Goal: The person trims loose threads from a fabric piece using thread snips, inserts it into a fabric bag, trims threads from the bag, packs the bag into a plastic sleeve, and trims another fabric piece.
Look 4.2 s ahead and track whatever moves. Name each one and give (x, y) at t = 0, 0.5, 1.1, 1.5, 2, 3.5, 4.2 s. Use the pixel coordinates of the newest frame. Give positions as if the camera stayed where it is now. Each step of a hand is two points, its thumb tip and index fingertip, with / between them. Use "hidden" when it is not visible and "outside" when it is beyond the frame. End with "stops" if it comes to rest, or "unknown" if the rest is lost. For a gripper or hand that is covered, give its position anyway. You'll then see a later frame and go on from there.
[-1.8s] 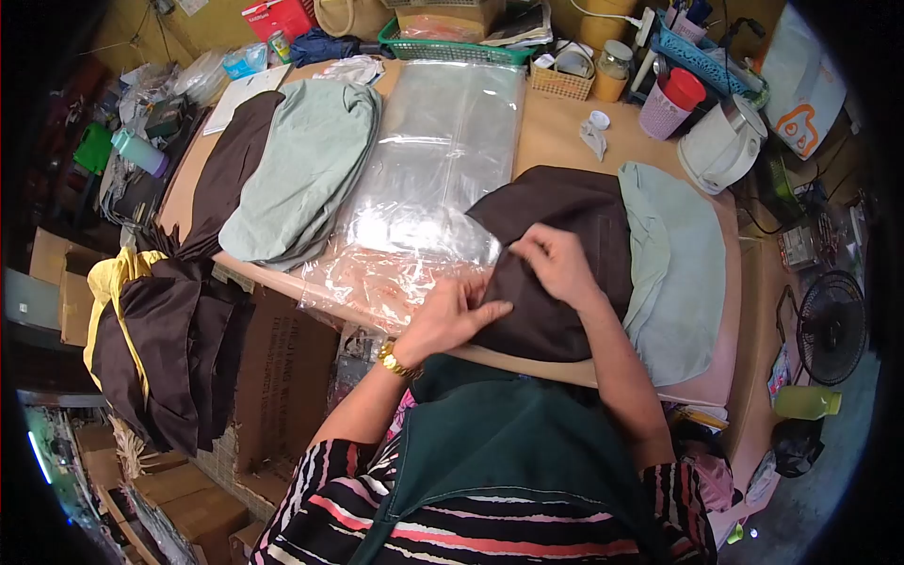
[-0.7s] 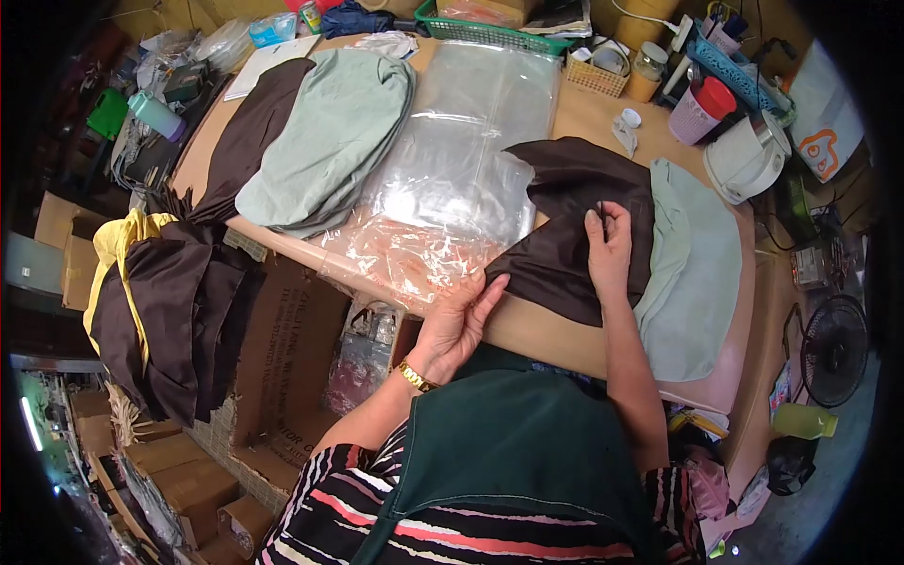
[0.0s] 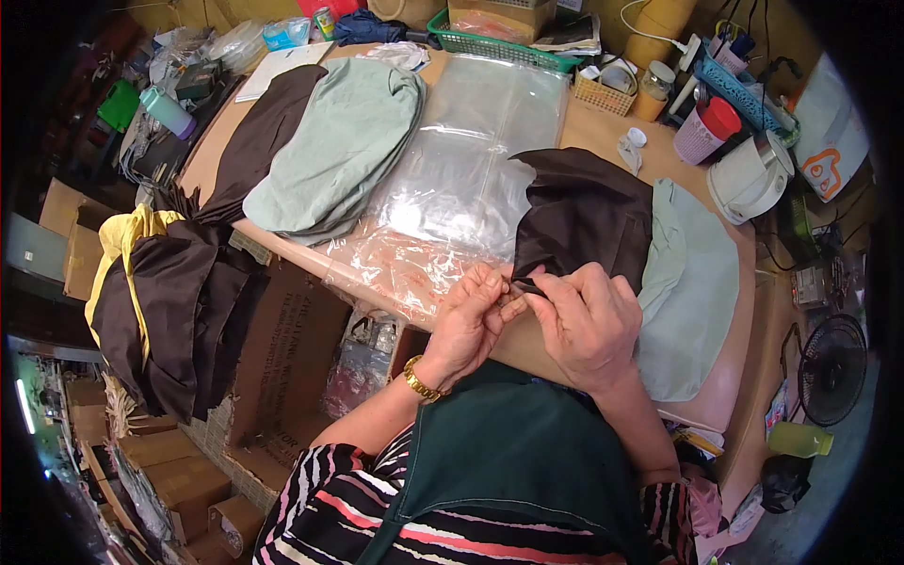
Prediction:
black thread snips: (534, 287) (586, 271) (570, 286) (521, 287) (518, 286) (532, 290) (523, 281)
left hand: (491, 274)/(496, 288) (499, 278)/(503, 284) (493, 272)/(495, 275) (481, 270)/(488, 277) (489, 279)/(495, 285) (472, 267)/(474, 290) (476, 272)/(476, 292)
right hand: (540, 295)/(547, 283) (558, 264)/(580, 244) (539, 283)/(555, 258) (530, 294)/(535, 277) (530, 292)/(534, 280) (530, 300)/(538, 278) (522, 286)/(536, 268)

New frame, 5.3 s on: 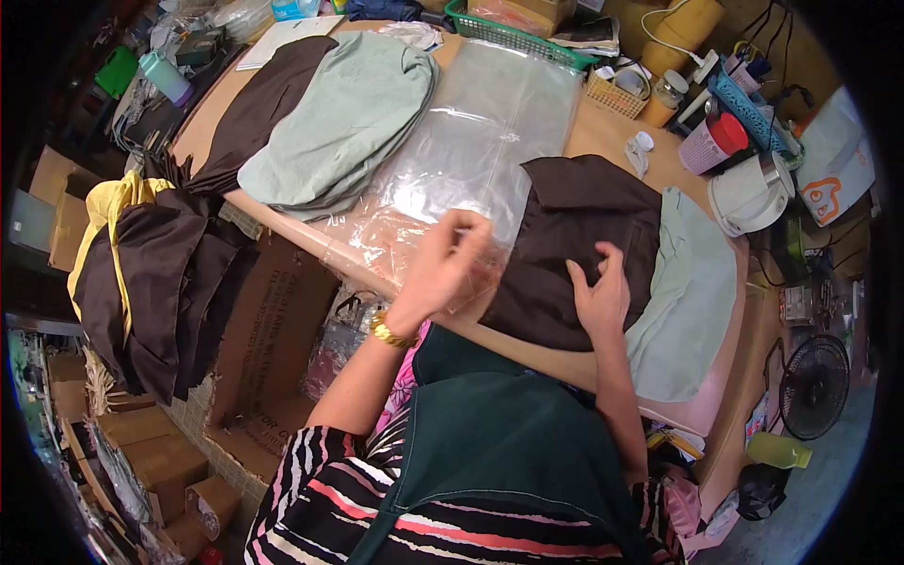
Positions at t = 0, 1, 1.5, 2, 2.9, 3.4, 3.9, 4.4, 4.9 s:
pale green fabric bag with brown lining: (631, 266) (638, 280) (645, 278) (638, 276) (647, 278) (650, 278) (658, 286) (651, 268) (661, 273)
black thread snips: (600, 264) (572, 264) (588, 265) (568, 266) (612, 247) (635, 246) (584, 155) (658, 147) (738, 187)
left hand: (475, 216)/(485, 233) (474, 237)/(466, 243) (448, 219)/(444, 236) (520, 256)/(503, 265) (509, 233)/(504, 255) (492, 258)/(494, 299) (582, 246)/(570, 237) (597, 197)/(586, 207) (529, 209)/(498, 145)
right hand: (573, 267)/(598, 251) (566, 260)/(573, 256) (580, 255)/(588, 252) (564, 261)/(571, 256) (604, 232)/(611, 236) (627, 234)/(629, 239) (571, 158)/(576, 143) (642, 133)/(642, 134) (714, 178)/(715, 169)

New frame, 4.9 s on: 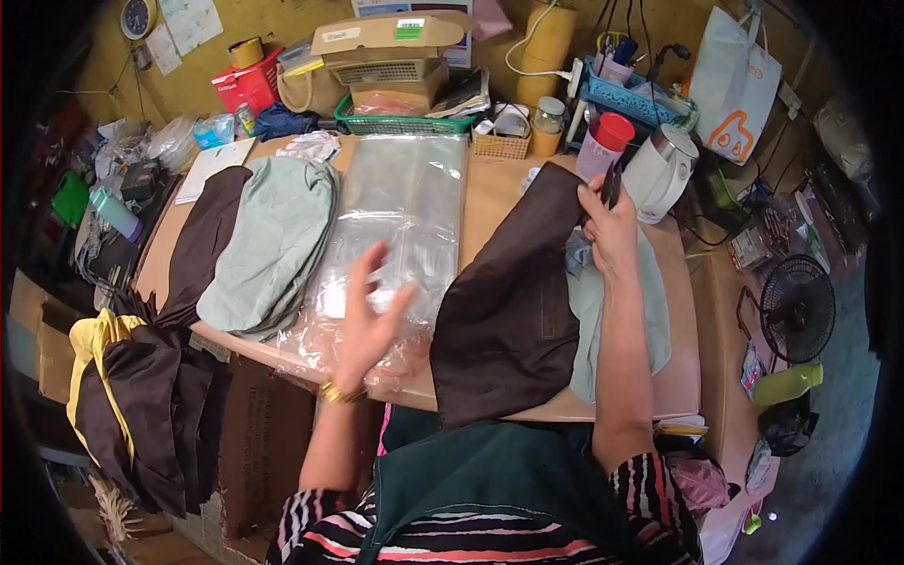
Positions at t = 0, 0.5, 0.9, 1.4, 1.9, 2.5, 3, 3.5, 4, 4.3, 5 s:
pale green fabric bag with brown lining: (562, 297) (583, 307) (572, 298) (567, 306) (561, 289) (553, 293) stops
black thread snips: (612, 185) (660, 171) (667, 165) (637, 164) (490, 300) (478, 307) (440, 324) (448, 328) (475, 334) (498, 321) (470, 315)
left hand: (415, 290)/(379, 245) (490, 379)/(474, 384) (442, 383)/(412, 333) (431, 347)/(442, 347) (409, 347)/(417, 346) (424, 319)/(429, 325) (427, 319)/(436, 323) (428, 325)/(434, 328) (413, 328)/(424, 337) (339, 321)/(349, 328) (451, 338)/(458, 327)
right hand: (584, 189)/(586, 180) (632, 168)/(637, 167) (642, 158)/(643, 161) (619, 151)/(624, 133) (467, 309)/(480, 308) (463, 322)/(469, 307) (461, 332)/(455, 316) (464, 331)/(459, 313) (464, 337)/(469, 327) (477, 321)/(492, 320) (457, 321)/(462, 310)

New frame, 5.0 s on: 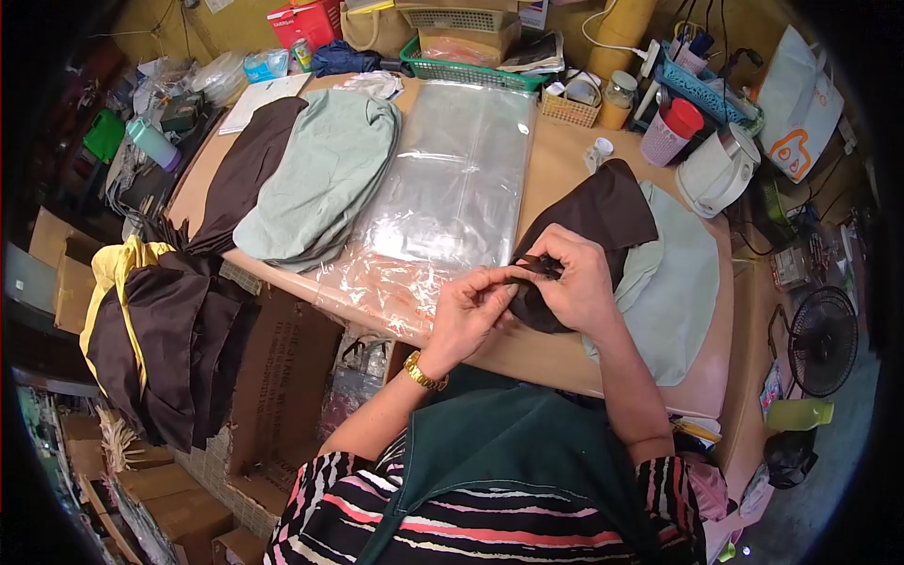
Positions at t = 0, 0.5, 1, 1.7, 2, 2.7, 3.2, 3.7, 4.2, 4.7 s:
pale green fabric bag with brown lining: (624, 263) (622, 262) (624, 262) (604, 256) (527, 73) (460, 234) (478, 255) (498, 267) (512, 242) (538, 130)
black thread snips: (544, 266) (552, 254) (520, 281) hidden hidden (652, 224) stops
left hand: (513, 289)/(521, 279) (479, 272)/(488, 276) (479, 271)/(485, 280) (454, 287)/(473, 253) (122, 291)/(139, 226) (529, 367)/(535, 341) (515, 269)/(517, 291) (499, 315)/(490, 292) (580, 333)/(610, 302) (520, 228)/(507, 195)
right hand: (524, 271)/(531, 261) (531, 251)/(540, 245) (523, 294)/(541, 279) (639, 145)/(646, 153) (718, 65)/(722, 67) (600, 220)/(611, 205) (568, 319)/(571, 284) (622, 344)/(597, 327) (554, 316)/(537, 282) (599, 158)/(609, 141)

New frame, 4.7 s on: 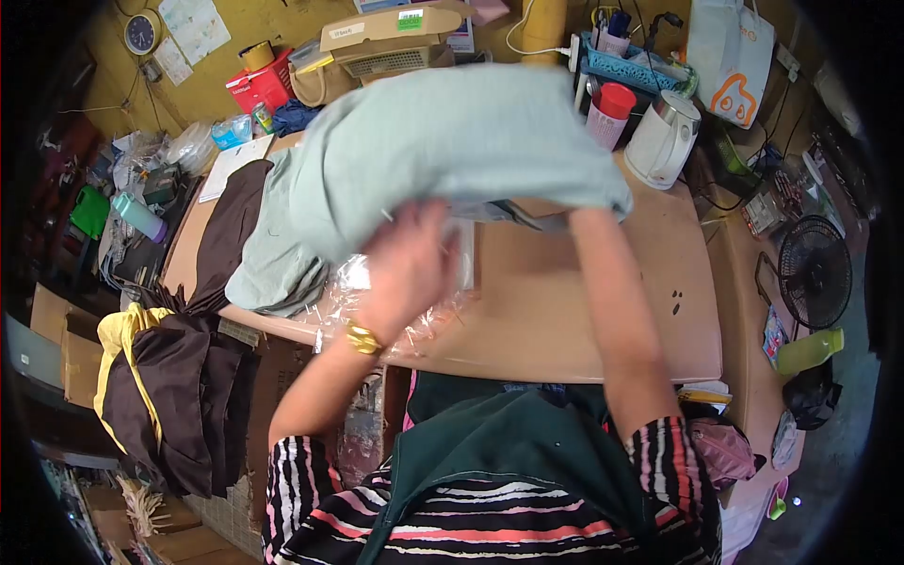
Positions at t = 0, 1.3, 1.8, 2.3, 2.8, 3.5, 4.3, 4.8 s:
pale green fabric bag with brown lining: (455, 148) (502, 257) (510, 256) (533, 244) (539, 245) (530, 256) (503, 261) (489, 265)
black thread snips: (605, 208) (605, 208) (605, 208) (605, 208) (605, 208) (605, 208) (633, 233) (573, 330)
left hand: (453, 235)/(435, 209) (506, 316)/(517, 291) (522, 275)/(527, 255) (514, 352)/(514, 334) (494, 317)/(490, 319) (450, 334)/(445, 331) (542, 363)/(545, 343) (345, 285)/(354, 284)
right hand: (525, 159)/(533, 141) (501, 350)/(508, 316) (502, 357)/(503, 318) (584, 290)/(584, 282) (495, 327)/(493, 320) (603, 278)/(605, 280) (631, 227)/(621, 220) (560, 335)/(567, 332)

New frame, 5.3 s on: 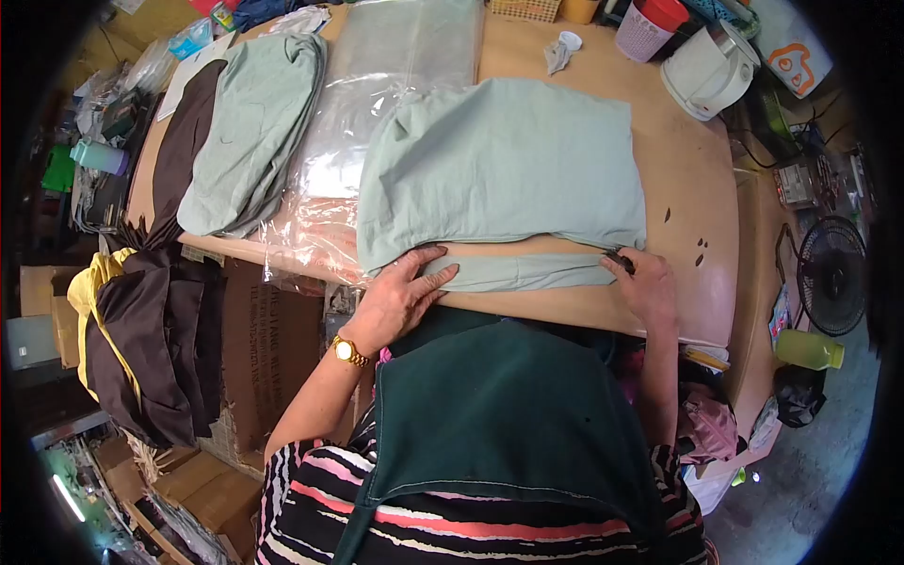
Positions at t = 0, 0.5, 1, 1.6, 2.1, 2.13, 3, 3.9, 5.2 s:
pale green fabric bag with brown lining: (506, 172) (509, 187) (510, 187) (523, 144) (524, 162) (528, 160) (549, 138) (531, 142) (518, 177)
black thread snips: (619, 260) (660, 161) (665, 154) (665, 154) (665, 154) (665, 154) (665, 154) (665, 154) hidden
left hand: (440, 297)/(455, 268) (399, 133)/(398, 114) (416, 169)/(416, 157) (321, 71)/(318, 70) (420, 218)/(397, 199) (419, 213)/(397, 196) (460, 252)/(441, 252) (527, 173)/(518, 169) (596, 277)/(601, 290)
right hand: (606, 264)/(619, 261) (655, 167)/(665, 164) (608, 119)/(603, 117) (693, 87)/(696, 80) (635, 244)/(647, 251) (638, 242)/(649, 250) (642, 173)/(618, 189) (606, 242)/(599, 214) (644, 251)/(650, 239)

